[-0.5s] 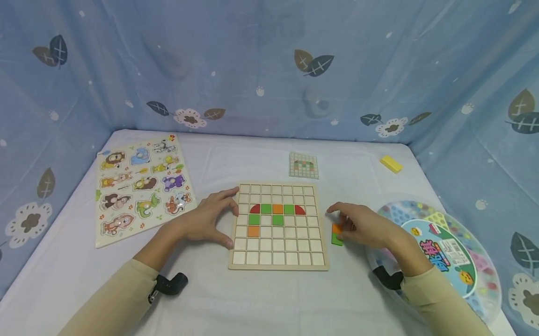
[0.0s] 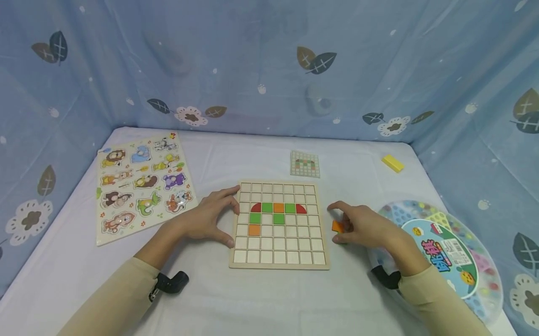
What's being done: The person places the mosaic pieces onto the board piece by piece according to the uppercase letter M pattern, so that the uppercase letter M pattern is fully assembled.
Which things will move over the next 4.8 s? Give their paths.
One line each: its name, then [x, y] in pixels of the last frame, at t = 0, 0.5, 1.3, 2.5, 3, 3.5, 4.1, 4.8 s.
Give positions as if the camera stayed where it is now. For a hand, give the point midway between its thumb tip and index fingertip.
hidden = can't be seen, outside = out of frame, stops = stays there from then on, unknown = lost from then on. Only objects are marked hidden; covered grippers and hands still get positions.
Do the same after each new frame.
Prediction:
green square mosaic tile: [342, 236] [346, 232] [333, 222] [306, 216] [303, 217] stops
right hand: [333, 226] [338, 227] [331, 220] [305, 217] [301, 219] [300, 219] [302, 219] [319, 218]

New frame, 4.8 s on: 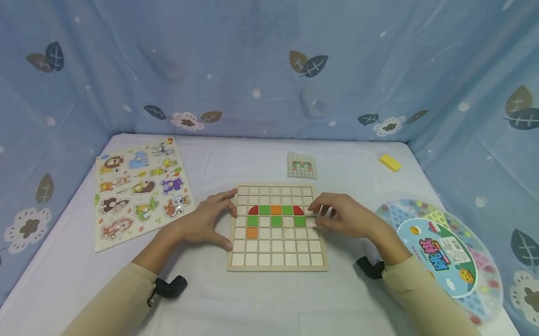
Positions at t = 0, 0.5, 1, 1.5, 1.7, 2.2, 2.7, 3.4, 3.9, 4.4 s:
orange square mosaic tile: hidden hidden [334, 225] [334, 228] [334, 227] [324, 223] [310, 222] [302, 228] [300, 231] [300, 232]
right hand: [315, 219] [328, 223] [331, 226] [332, 230] [331, 228] [322, 225] [308, 225] [299, 230] [297, 233] [298, 234]

